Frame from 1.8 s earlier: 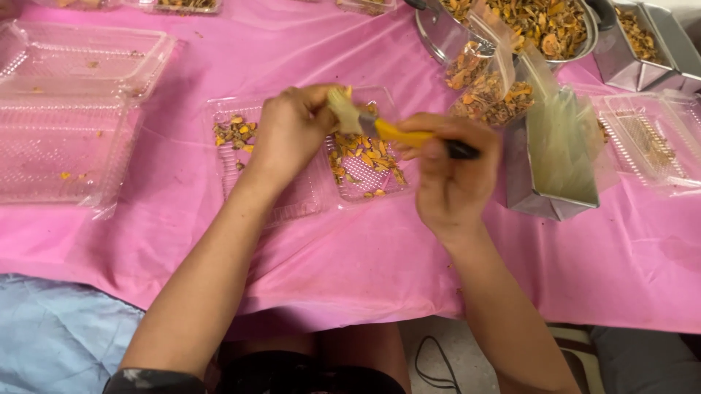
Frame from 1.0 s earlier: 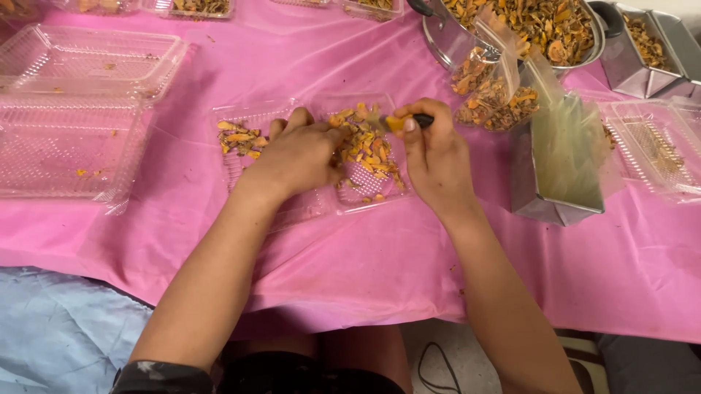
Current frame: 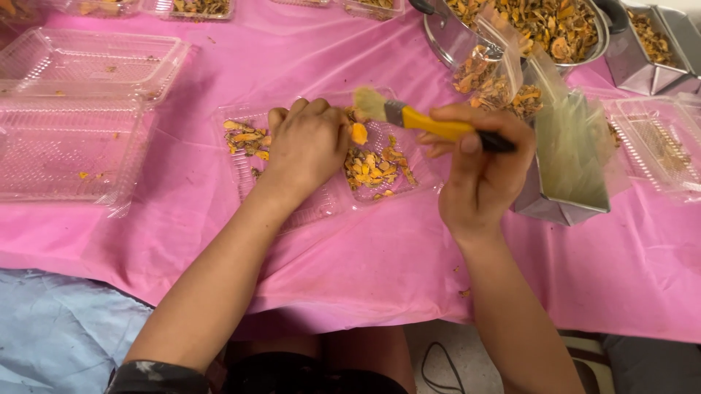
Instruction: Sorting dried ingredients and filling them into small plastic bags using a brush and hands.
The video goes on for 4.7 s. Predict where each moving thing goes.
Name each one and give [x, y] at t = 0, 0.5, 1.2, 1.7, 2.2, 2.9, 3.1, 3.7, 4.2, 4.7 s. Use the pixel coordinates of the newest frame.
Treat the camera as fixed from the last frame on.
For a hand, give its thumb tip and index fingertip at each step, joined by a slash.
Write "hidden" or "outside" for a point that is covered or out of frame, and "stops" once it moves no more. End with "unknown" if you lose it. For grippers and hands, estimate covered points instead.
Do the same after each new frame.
yellow and black handled brush: [429, 125] [435, 136] [423, 124] [423, 129] [457, 125] [433, 123] [432, 123] [440, 133] [404, 152] [426, 131]
pinch of dried orange slices: [358, 132] [339, 109] hidden hidden hidden hidden hidden hidden hidden hidden
pinch of dried orange slices: hidden hidden hidden [361, 132] [356, 106] hidden hidden hidden hidden hidden
left hand: [343, 129]/[338, 131] [324, 114]/[321, 115] [332, 167]/[323, 135] [356, 145]/[352, 144] [350, 103]/[362, 100] [340, 191]/[339, 176] [350, 172]/[345, 168] [345, 131]/[345, 87] [342, 131]/[350, 92] [300, 131]/[305, 115]
right hand: [465, 135]/[464, 119] [469, 133]/[468, 123] [446, 116]/[445, 108] [452, 126]/[451, 114] [488, 148]/[487, 131] [460, 125]/[461, 115] [456, 125]/[457, 115] [478, 142]/[477, 129] [429, 150]/[430, 142] [454, 129]/[454, 120]

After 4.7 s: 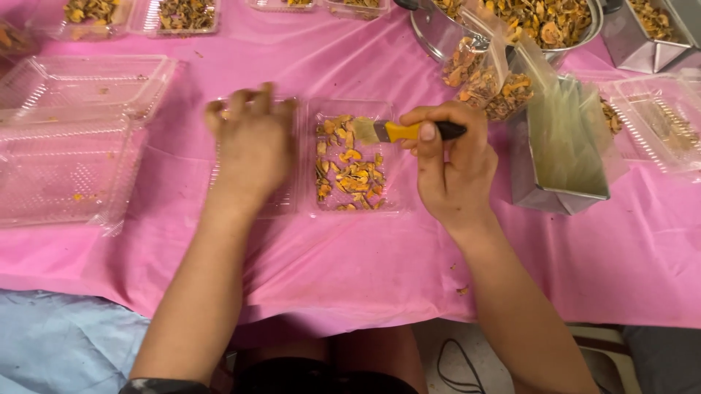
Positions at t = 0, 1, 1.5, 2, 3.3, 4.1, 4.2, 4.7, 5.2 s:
yellow and black handled brush: [403, 131] [415, 129] [400, 153] [400, 136] [408, 143] [394, 142] [393, 145] [414, 129] [382, 146]
pinch of dried orange slices: hidden [335, 128] [324, 106] [270, 135] hidden hidden hidden hidden hidden
pinch of dried orange slices: hidden hidden hidden hidden hidden hidden hidden [341, 140] [318, 124]
left hand: [289, 140]/[293, 123] [336, 125]/[344, 117] [325, 111]/[330, 107] [262, 137]/[260, 152] [335, 152]/[331, 138] [339, 182]/[331, 160] [342, 188]/[331, 172] [331, 146]/[318, 158] [324, 132]/[337, 132]
right hand: [429, 127]/[430, 119] [452, 140]/[453, 125] [442, 137]/[441, 127] [435, 135]/[438, 124] [445, 139]/[441, 130] [428, 135]/[426, 129] [424, 136]/[422, 131] [449, 143]/[456, 127] [427, 144]/[413, 133]

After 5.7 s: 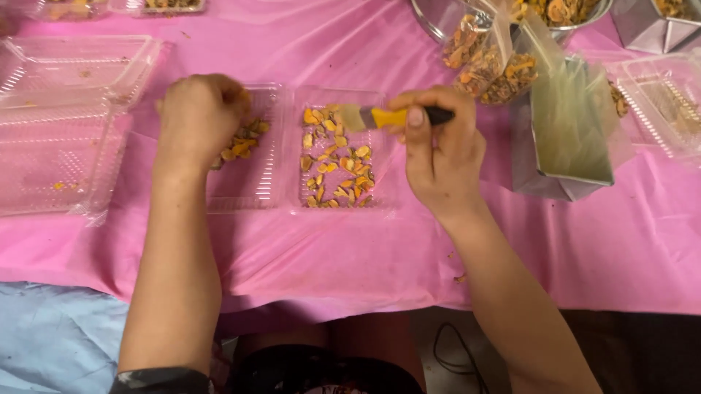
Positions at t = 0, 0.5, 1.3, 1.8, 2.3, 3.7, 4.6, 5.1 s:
yellow and black handled brush: [390, 117] [378, 111] [384, 116] [422, 105] [401, 108] [402, 105] [394, 118] [389, 122]
pinch of dried orange slices: hidden hidden [332, 133] [317, 109] hidden hidden hidden hidden
left hand: [249, 96]/[252, 100] [322, 149]/[315, 125] [330, 144]/[327, 140] [319, 109]/[317, 104] [272, 129]/[264, 119] [243, 122]/[243, 126] [319, 169]/[314, 153] [324, 157]/[322, 155]
right hand: [415, 113]/[418, 103] [402, 117]/[397, 102] [404, 117]/[398, 104] [480, 102]/[473, 89] [435, 101]/[434, 94] [415, 104]/[426, 98] [411, 108]/[422, 102] [407, 111]/[418, 105]

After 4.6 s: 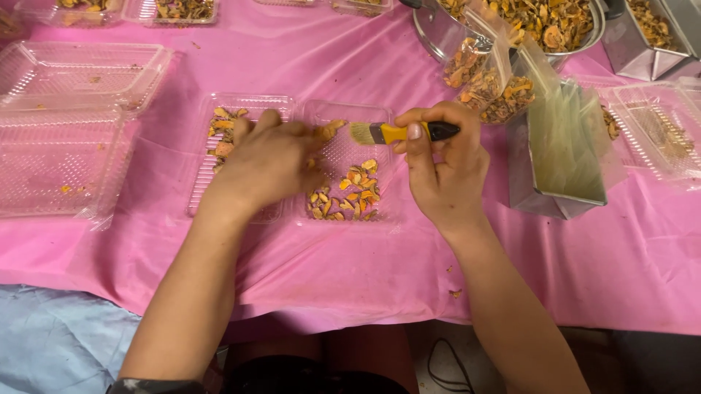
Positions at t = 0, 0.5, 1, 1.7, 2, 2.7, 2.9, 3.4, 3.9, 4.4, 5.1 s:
yellow and black handled brush: [399, 132] [394, 136] [401, 120] [390, 140] [373, 134] [343, 128] [378, 133] [377, 144] [398, 114] [391, 112] [373, 111]
small clear plastic clamshell container: [292, 160] [292, 160] [292, 160] [292, 160] [292, 160] [295, 153] [298, 154] [299, 156] [306, 157] stops
pinch of dried orange slices: hidden hidden [335, 126] [331, 130] [272, 104] hidden hidden hidden hidden hidden hidden
left hand: [322, 179]/[317, 163] [327, 167]/[325, 165] [334, 131]/[341, 120] [325, 132]/[335, 120] [259, 104]/[269, 99] [303, 150]/[292, 131] [305, 152]/[292, 131] [309, 154]/[296, 132] [322, 158]/[301, 142] [320, 159]/[299, 143] [320, 161]/[308, 132]
right hand: [416, 124]/[426, 119] [412, 126]/[422, 121] [434, 128]/[443, 118] [415, 156]/[425, 139] [386, 143]/[384, 127] [361, 144]/[354, 130] [401, 136]/[395, 122] [402, 140]/[394, 132] [416, 127]/[420, 111] [410, 114]/[413, 105] [395, 107]/[387, 101]

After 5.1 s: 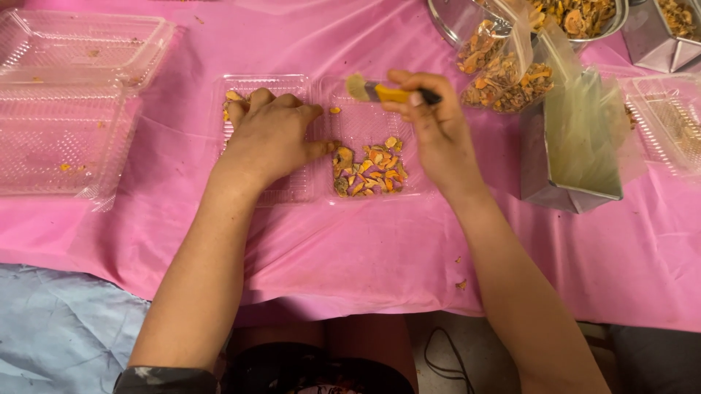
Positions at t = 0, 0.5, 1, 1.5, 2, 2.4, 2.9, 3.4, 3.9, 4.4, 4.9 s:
yellow and black handled brush: [390, 94] [379, 99] [384, 104] [391, 109] [415, 112] [433, 101] [453, 107] [426, 127] [434, 104] [436, 100] [412, 116]
small clear plastic clamshell container: [319, 138] [318, 138] [319, 136] [310, 122] stops
pinch of dried orange slices: hidden hidden hidden hidden hidden [360, 103] [351, 92] [334, 66] hidden hidden hidden
pinch of dried orange slices: hidden hidden hidden hidden hidden hidden hidden hidden hidden [373, 128] [340, 89]
left hand: [330, 146]/[318, 115] [342, 151]/[318, 125] [337, 203]/[335, 124] [340, 151]/[328, 110] [343, 156]/[327, 160] [352, 99]/[360, 103] [346, 89]/[353, 86] [325, 63]/[328, 51] [367, 142]/[363, 123] [362, 127]/[365, 128] [334, 88]/[345, 83]
right hand: [414, 90]/[405, 85] [404, 102]/[391, 91] [407, 105]/[391, 100] [423, 104]/[402, 101] [444, 97]/[424, 100] [475, 106]/[455, 96] [513, 89]/[493, 90] [481, 91]/[464, 100] [471, 88]/[454, 95] [489, 95]/[467, 98] [477, 101]/[453, 105]

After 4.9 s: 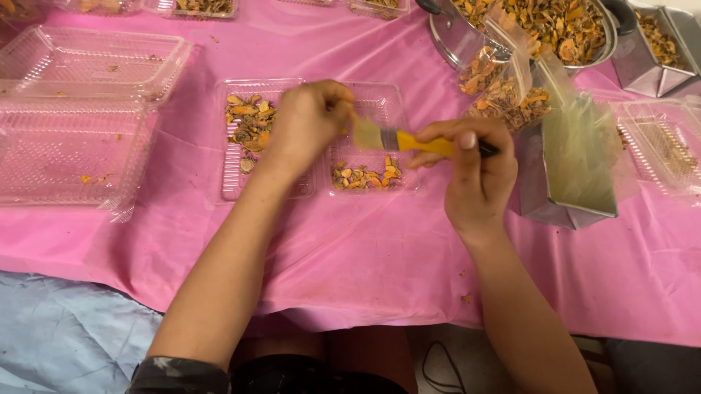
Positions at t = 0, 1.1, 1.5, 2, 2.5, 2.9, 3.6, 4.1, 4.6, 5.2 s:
yellow and black handled brush: [418, 141] [432, 139] [452, 117] [426, 139] [425, 144] [434, 139] [417, 145] [434, 142] [419, 174] [419, 155]
pinch of dried orange slices: hidden hidden [355, 123] [336, 96] hidden hidden hidden hidden hidden hidden
pinch of dried orange slices: hidden hidden hidden hidden hidden [362, 159] [325, 78] hidden hidden hidden
left hand: [340, 109]/[351, 105] [346, 171]/[340, 170] [358, 131]/[362, 124] [335, 100]/[336, 94] [366, 189]/[354, 164] [356, 161]/[352, 164] [327, 87]/[330, 92] [337, 153]/[327, 132] [335, 165]/[325, 144] [342, 202]/[335, 177]
right hand: [480, 130]/[457, 132] [470, 122]/[453, 131] [531, 114]/[502, 112] [485, 115]/[466, 120] [461, 124]/[442, 132] [478, 124]/[458, 131] [462, 135]/[442, 136] [462, 129]/[448, 128] [430, 153]/[426, 150] [445, 134]/[439, 136]

